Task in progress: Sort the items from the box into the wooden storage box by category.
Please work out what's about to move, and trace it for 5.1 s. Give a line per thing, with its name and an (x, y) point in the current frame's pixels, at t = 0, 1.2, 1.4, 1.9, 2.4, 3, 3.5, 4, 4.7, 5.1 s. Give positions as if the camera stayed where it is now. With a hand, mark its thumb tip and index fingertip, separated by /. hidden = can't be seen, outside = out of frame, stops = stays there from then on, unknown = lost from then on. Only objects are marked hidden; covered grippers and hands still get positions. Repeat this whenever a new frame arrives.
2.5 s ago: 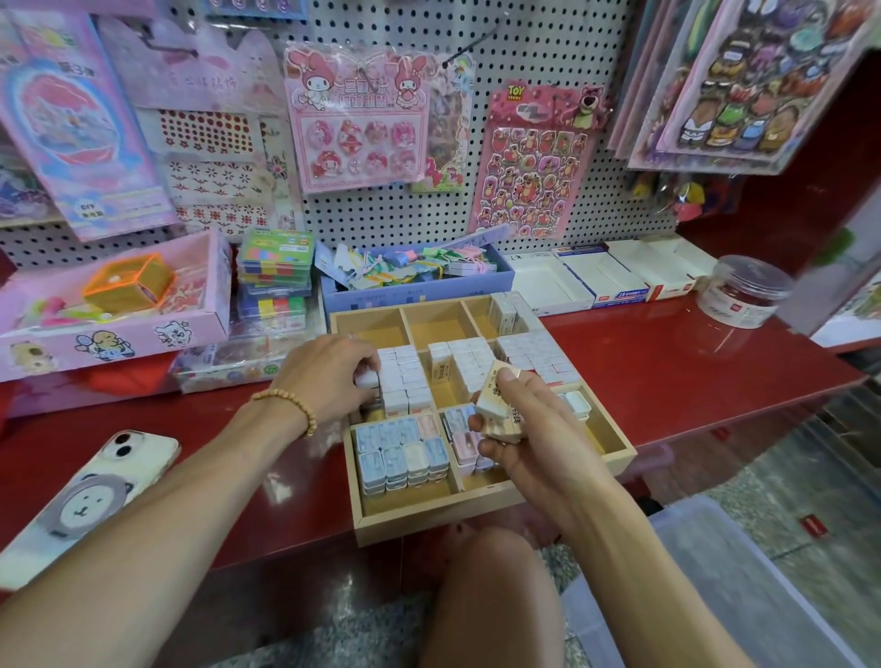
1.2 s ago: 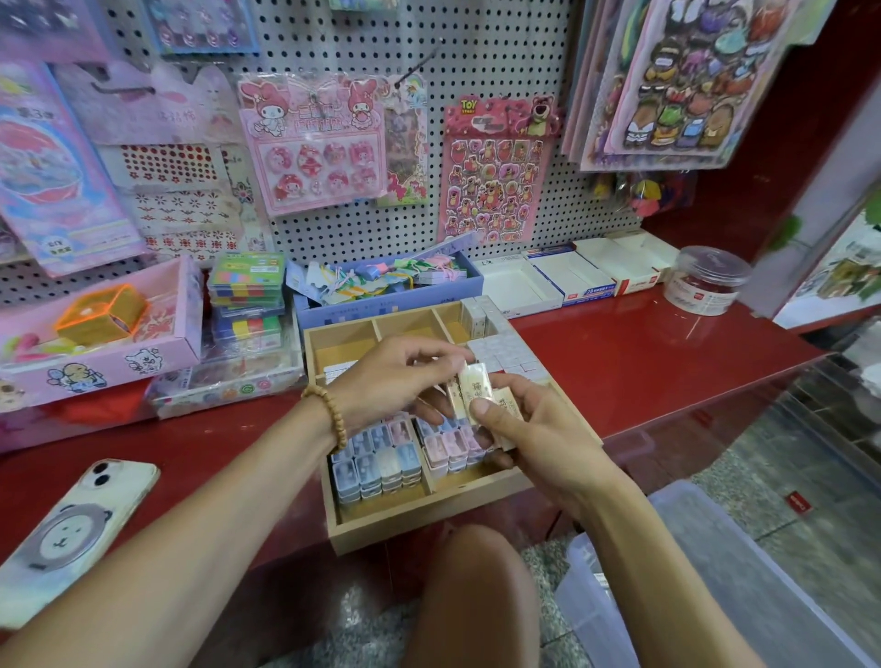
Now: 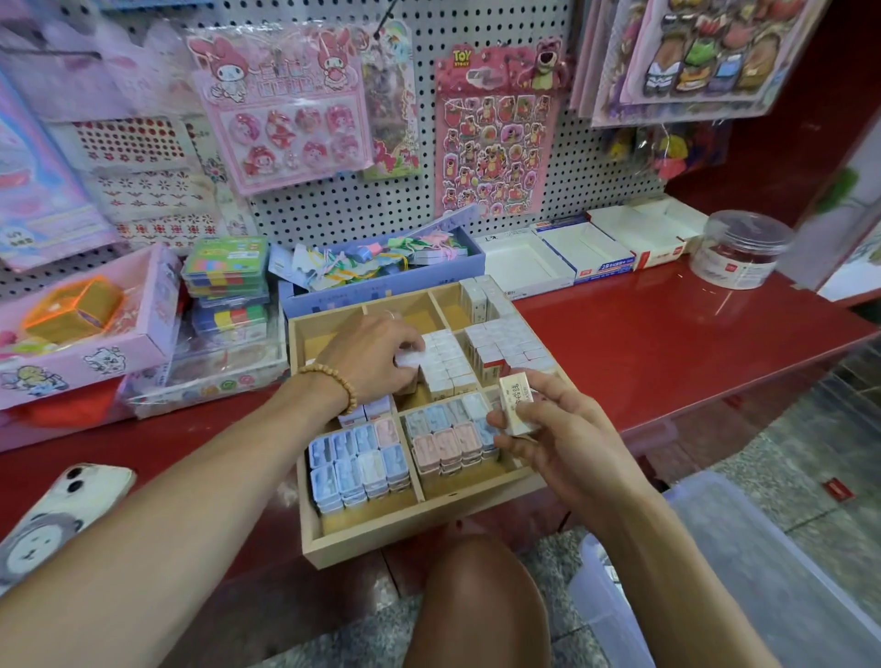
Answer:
beige-sleeved eraser: (518, 402) (478, 386) (470, 380) (412, 357) (411, 367) (413, 378) hidden hidden hidden hidden
left hand: (417, 361)/(424, 345) (480, 377)/(483, 358) (468, 378)/(480, 348) (428, 364)/(432, 328) (428, 373)/(426, 353) (430, 381)/(424, 367) (481, 352)/(483, 334) (721, 545)/(720, 527) (708, 606)/(699, 601) (674, 594)/(646, 581)
right hand: (515, 408)/(499, 377) (480, 392)/(477, 376) (472, 400)/(476, 378) (552, 366)/(547, 357) (581, 364)/(575, 353) (585, 368)/(579, 354) (695, 397)/(690, 380) outside outside outside

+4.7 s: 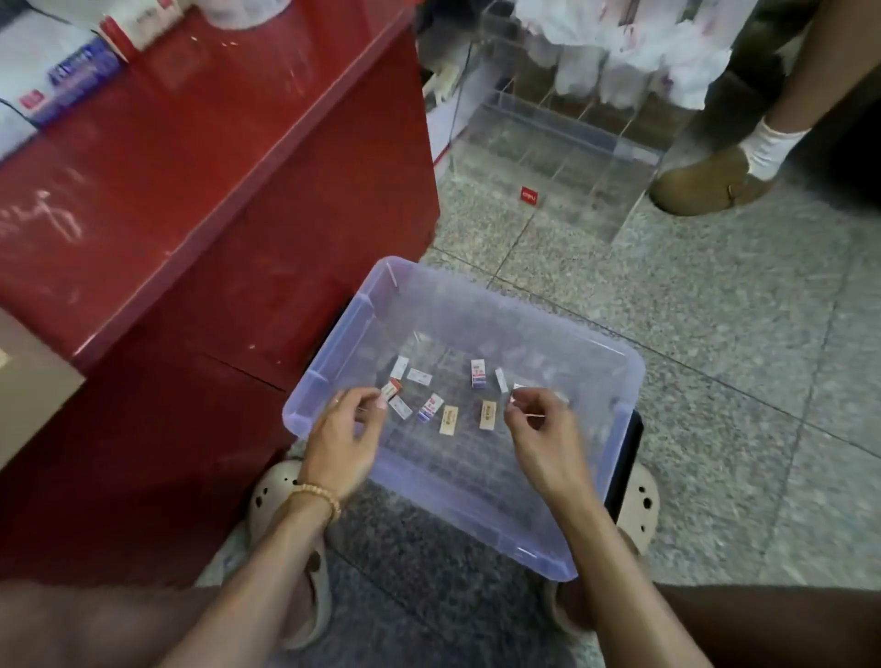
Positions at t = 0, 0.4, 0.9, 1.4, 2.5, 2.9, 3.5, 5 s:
red-sleeved eraser: (517, 395) (517, 395) (517, 395) hidden hidden hidden hidden (392, 380)
beige-sleeved eraser: (487, 415) (487, 415) (468, 415) hidden hidden hidden hidden (406, 391)
beige-sleeved eraser: (449, 420) (449, 420) (449, 420) hidden (424, 397) (427, 403) (432, 412) (444, 424)
small white eraser: hidden hidden (470, 384) hidden hidden hidden (449, 386) (421, 396)
blue and white eraser: (431, 406) (431, 406) (431, 406) (424, 406) (417, 387) (414, 392) (410, 405) (410, 405)
left hand: (380, 401)/(382, 398) (380, 399)/(369, 400) (375, 400)/(370, 399) (373, 401)/(370, 401) (371, 402)/(370, 408) (370, 403)/(369, 409) (371, 402)/(369, 412) (354, 382)/(356, 374)
right hand: (509, 399)/(507, 394) (503, 394)/(517, 395) (444, 427)/(469, 393) (419, 414)/(428, 385) (406, 400)/(435, 368) (413, 404)/(428, 379) (437, 386)/(441, 382) (393, 379)/(380, 381)

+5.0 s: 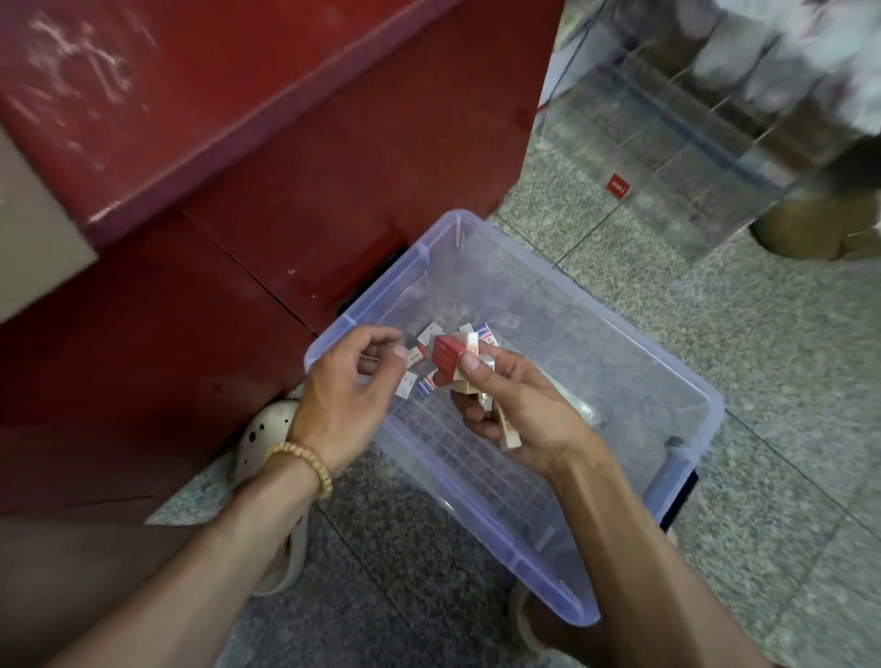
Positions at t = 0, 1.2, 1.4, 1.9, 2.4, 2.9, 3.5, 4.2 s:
red-sleeved eraser: (449, 355) hidden outside outside outside outside stops
beige-sleeved eraser: (468, 375) hidden outside outside outside outside outside outside
beige-sleeved eraser: (508, 428) outside outside outside outside outside outside outside
small white eraser: (486, 386) hidden outside outside outside outside outside outside

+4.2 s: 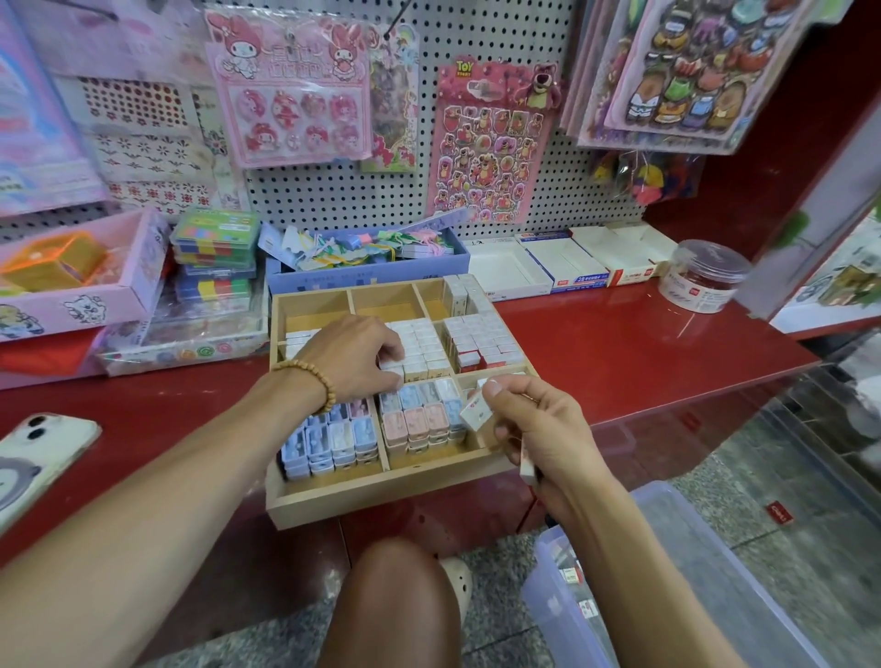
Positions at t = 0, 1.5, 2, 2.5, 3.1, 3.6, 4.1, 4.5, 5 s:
beige-sleeved eraser: (527, 461) (559, 343) (530, 316) (423, 326) (373, 351) (381, 362) hidden hidden hidden
small white eraser: (478, 409) (463, 295) hidden hidden hidden hidden hidden hidden hidden
left hand: (402, 376)/(391, 363) (462, 299)/(468, 291) (525, 319)/(520, 310) (385, 319)/(390, 324) (251, 357)/(254, 343) (254, 359)/(265, 347) (282, 370)/(296, 358) (456, 428)/(476, 424) (656, 576)/(677, 581)
right hand: (482, 386)/(485, 390) (555, 328)/(563, 318) (535, 302)/(548, 297) (443, 326)/(455, 321) (370, 346)/(370, 338) (378, 363)/(370, 352) (435, 331)/(428, 331) (704, 423)/(689, 405) (879, 660)/(858, 636)

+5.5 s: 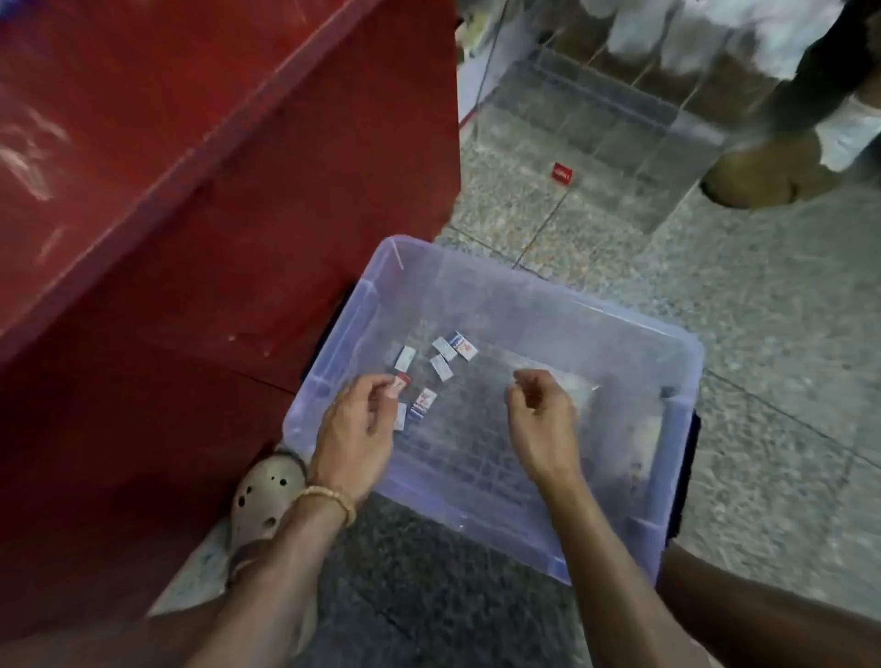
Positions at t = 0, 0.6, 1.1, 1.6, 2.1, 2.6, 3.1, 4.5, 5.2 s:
small white eraser: hidden hidden hidden hidden hidden hidden hidden (361, 367) outside
white eraser with orange-red band: (398, 384) (398, 384) (398, 384) (397, 385) (423, 390) (436, 377) (443, 380) (381, 389) outside
blue and white eraser: (464, 346) (447, 353) (456, 375) hidden hidden hidden hidden (404, 380) outside
blue and white eraser: (423, 402) (423, 402) hidden hidden hidden hidden hidden hidden outside
left hand: (391, 386)/(400, 385) (389, 388)/(381, 385) (386, 388)/(380, 388) (383, 389)/(378, 390) (383, 389)/(378, 392) (385, 388)/(378, 391) (383, 389)/(378, 394) (377, 383)/(368, 344) outside
right hand: (511, 387)/(510, 375) (426, 397)/(431, 375) (439, 421)/(438, 399) (409, 414)/(407, 386) (439, 401)/(439, 381) (457, 385)/(454, 367) (473, 395)/(461, 371) (370, 406)/(381, 410) outside

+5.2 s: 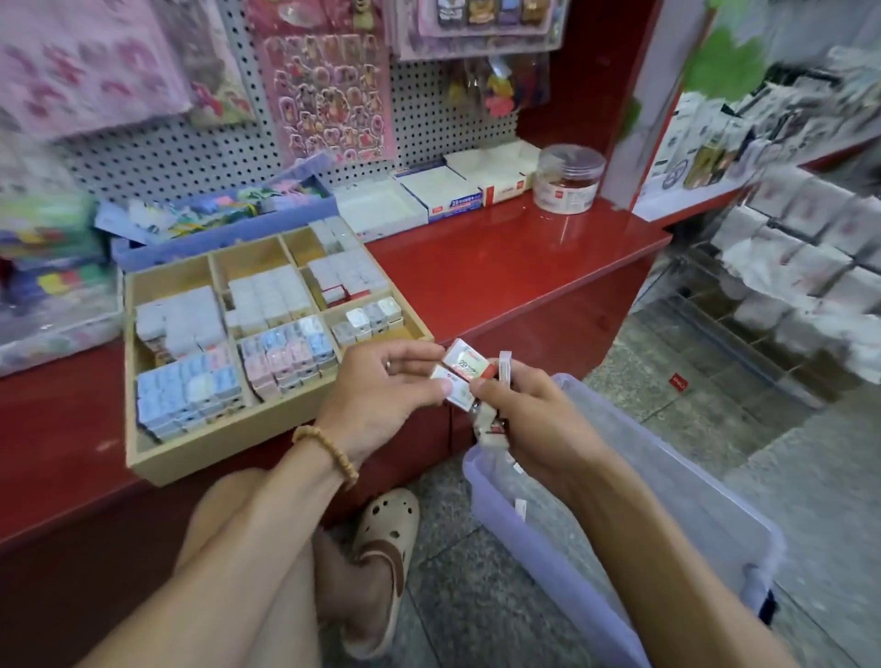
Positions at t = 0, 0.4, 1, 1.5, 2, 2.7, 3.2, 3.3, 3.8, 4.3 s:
small white eraser: (453, 387) (298, 333) (320, 233) (340, 249) hidden hidden hidden hidden hidden hidden
white eraser with orange-red band: (468, 361) (395, 305) (380, 238) (389, 255) (376, 246) (336, 287) hidden hidden hidden hidden
small white eraser: (485, 416) (410, 355) (401, 272) (411, 287) (392, 285) (426, 294) (416, 291) (415, 290) (361, 270) (326, 228)
blue and white eraser: (505, 369) (433, 312) (417, 237) (423, 252) (409, 249) (439, 280) (433, 286) (430, 286) (383, 273) (430, 251)
blue and white eraser: (493, 437) (413, 379) (403, 292) (414, 305) (395, 306) (413, 315) (414, 328) (412, 329) (376, 316) (402, 284)
left hand: (449, 391)/(447, 358) (295, 335)/(284, 313) (322, 231)/(321, 217) (336, 246)/(334, 245) (362, 239)/(364, 237) (344, 288)/(351, 278) (350, 294)/(342, 288) (352, 295)/(341, 289) (363, 270)/(370, 253) (328, 226)/(327, 214)
right hand: (469, 382)/(457, 386) (397, 326)/(384, 331) (389, 253)/(376, 260) (396, 264)/(380, 268) (380, 256)/(361, 256) (420, 296)/(421, 282) (402, 302)/(411, 271) (398, 306)/(406, 273) (355, 296)/(344, 269) (402, 264)/(399, 265)

